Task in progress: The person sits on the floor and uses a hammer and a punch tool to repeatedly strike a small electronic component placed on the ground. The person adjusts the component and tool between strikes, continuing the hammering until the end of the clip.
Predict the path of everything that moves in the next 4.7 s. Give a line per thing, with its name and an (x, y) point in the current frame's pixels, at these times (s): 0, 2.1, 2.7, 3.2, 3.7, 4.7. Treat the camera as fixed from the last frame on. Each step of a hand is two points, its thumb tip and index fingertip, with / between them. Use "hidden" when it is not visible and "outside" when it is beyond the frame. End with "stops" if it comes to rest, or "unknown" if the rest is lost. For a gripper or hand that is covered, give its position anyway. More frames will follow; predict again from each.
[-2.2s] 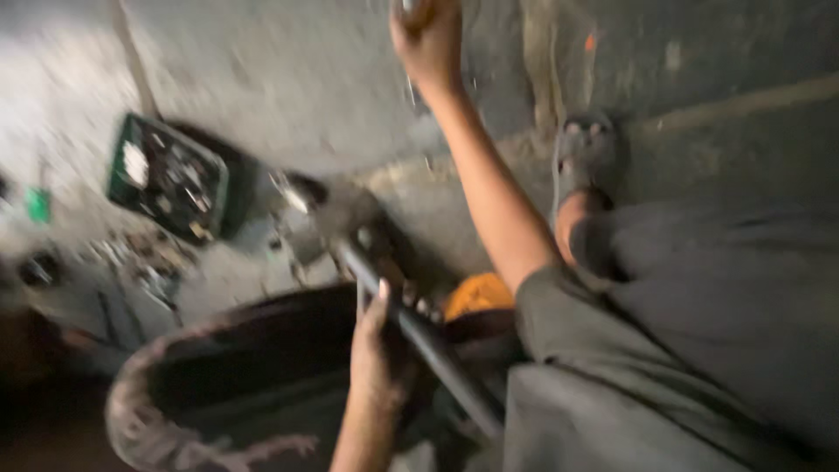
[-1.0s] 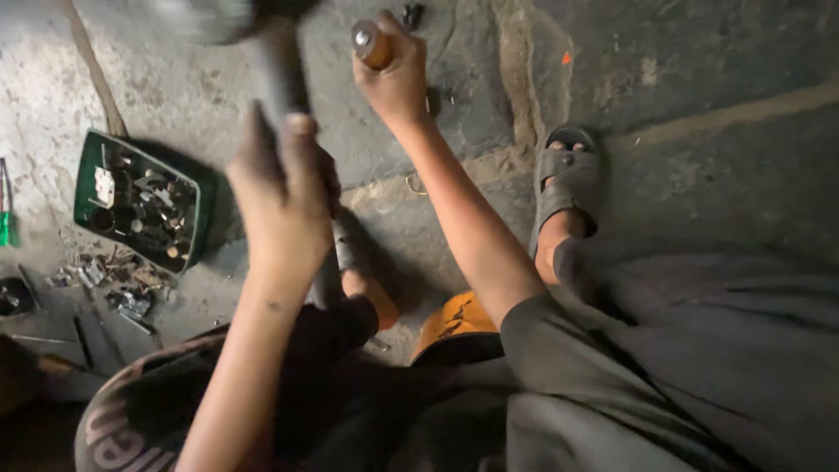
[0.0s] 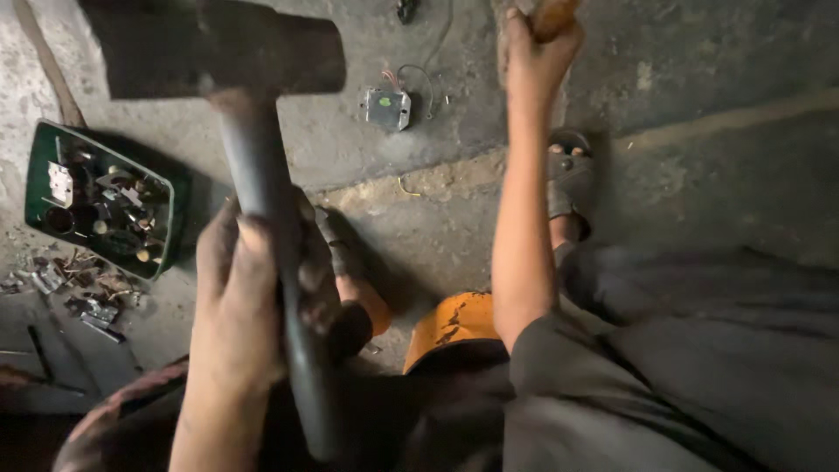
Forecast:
metal hammer with gray handle: (262, 184) (348, 329) (344, 312) (367, 285) (368, 298) (369, 233)
orange-handled screwdriver used as a punch: (551, 21) hidden (453, 251) (455, 189) (422, 76) (434, 80)
left hand: (248, 223)/(303, 220) (320, 301)/(344, 306) (334, 287)/(347, 295) (366, 260)/(371, 271) (388, 289)/(386, 284) (385, 220)/(384, 216)

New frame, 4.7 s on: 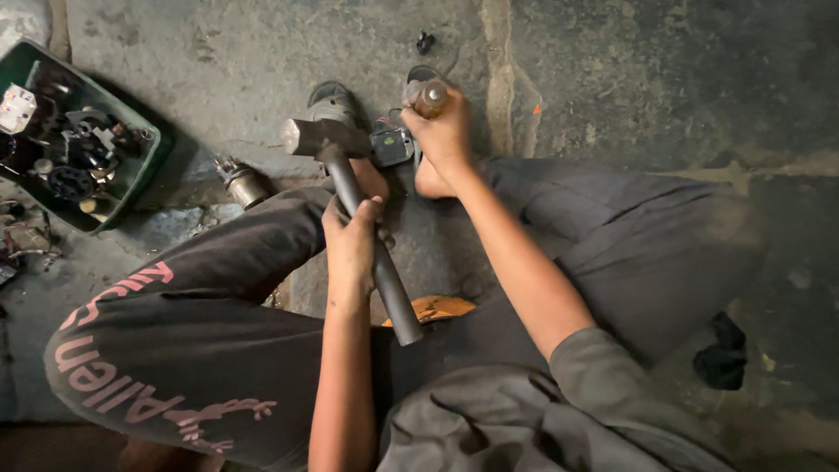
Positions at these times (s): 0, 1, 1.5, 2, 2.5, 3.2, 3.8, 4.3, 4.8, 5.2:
metal hammer with gray handle: (357, 210) (367, 178) (394, 126) (377, 160) (344, 197) (345, 116) (367, 131) (344, 147) (322, 147) (319, 159)
orange-handled screwdriver used as a punch: (430, 101) (407, 98) (423, 83) (416, 101) (398, 101) (418, 104) (394, 117) (409, 100) (366, 123) (428, 105)
left hand: (374, 200)/(372, 198) (377, 165)/(380, 172) (410, 129)/(390, 140) (384, 155)/(385, 173) (350, 178)/(362, 194) (365, 136)/(355, 138) (384, 114)/(370, 96) (362, 133)/(351, 146) (348, 150)/(341, 155) (335, 160)/(332, 159)
right hand: (408, 105)/(415, 102) (387, 96)/(401, 93) (393, 68)/(401, 73) (392, 85)/(398, 94) (369, 84)/(386, 102) (392, 89)/(402, 98) (358, 111)/(366, 113) (386, 78)/(397, 105) (355, 119)/(368, 118) (401, 81)/(417, 93)

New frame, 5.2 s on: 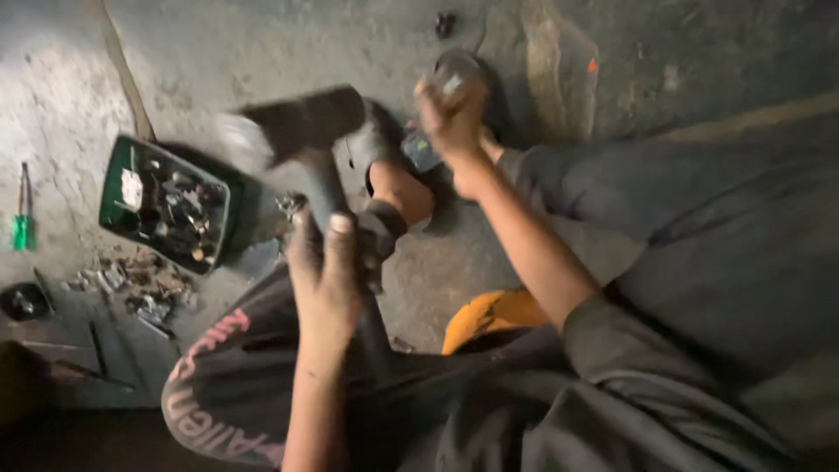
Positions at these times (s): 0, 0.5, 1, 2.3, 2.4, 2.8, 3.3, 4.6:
metal hammer with gray handle: (336, 216) (381, 291) (398, 335) (499, 197) (499, 201) (503, 200) (486, 192) (478, 185)
orange-handled screwdriver used as a punch: (451, 98) (331, 220) (352, 382) (368, 143) (367, 145) (378, 145) (377, 129) (386, 125)
left hand: (348, 218)/(351, 208) (412, 252)/(388, 203) (440, 366)/(421, 358) (395, 126)/(379, 122) (392, 131)/(378, 125) (400, 127)/(386, 133) (396, 126)/(381, 123) (405, 123)/(394, 118)
right hand: (417, 82)/(437, 89) (272, 251)/(294, 189) (451, 328)/(461, 293) (484, 225)/(491, 230) (485, 219)/(494, 232) (497, 227)/(512, 228) (497, 240)/(512, 222) (474, 216)/(494, 213)

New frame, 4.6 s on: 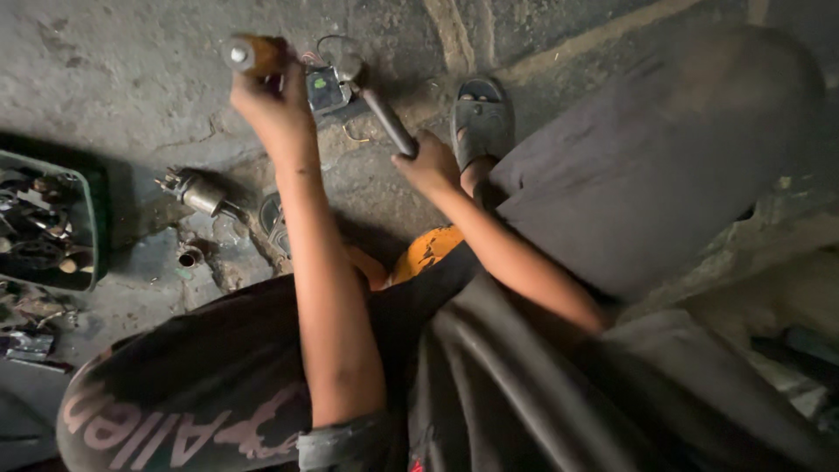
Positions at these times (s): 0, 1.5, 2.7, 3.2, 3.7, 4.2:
metal hammer with gray handle: (388, 121) (433, 35) (418, 103) (418, 63) (449, 72) (403, 104)
orange-handled screwdriver used as a punch: (269, 60) (305, 36) (298, 42) (315, 38) (276, 49) (288, 55)
left hand: (292, 55)/(277, 51) (320, 39)/(306, 36) (321, 45)/(302, 51) (330, 47)/(316, 41) (303, 46)/(285, 52) (307, 51)/(297, 52)
right hand: (391, 155)/(410, 148) (408, 124)/(437, 113) (415, 159)/(433, 136) (398, 126)/(419, 94) (443, 143)/(455, 115) (414, 174)/(426, 153)

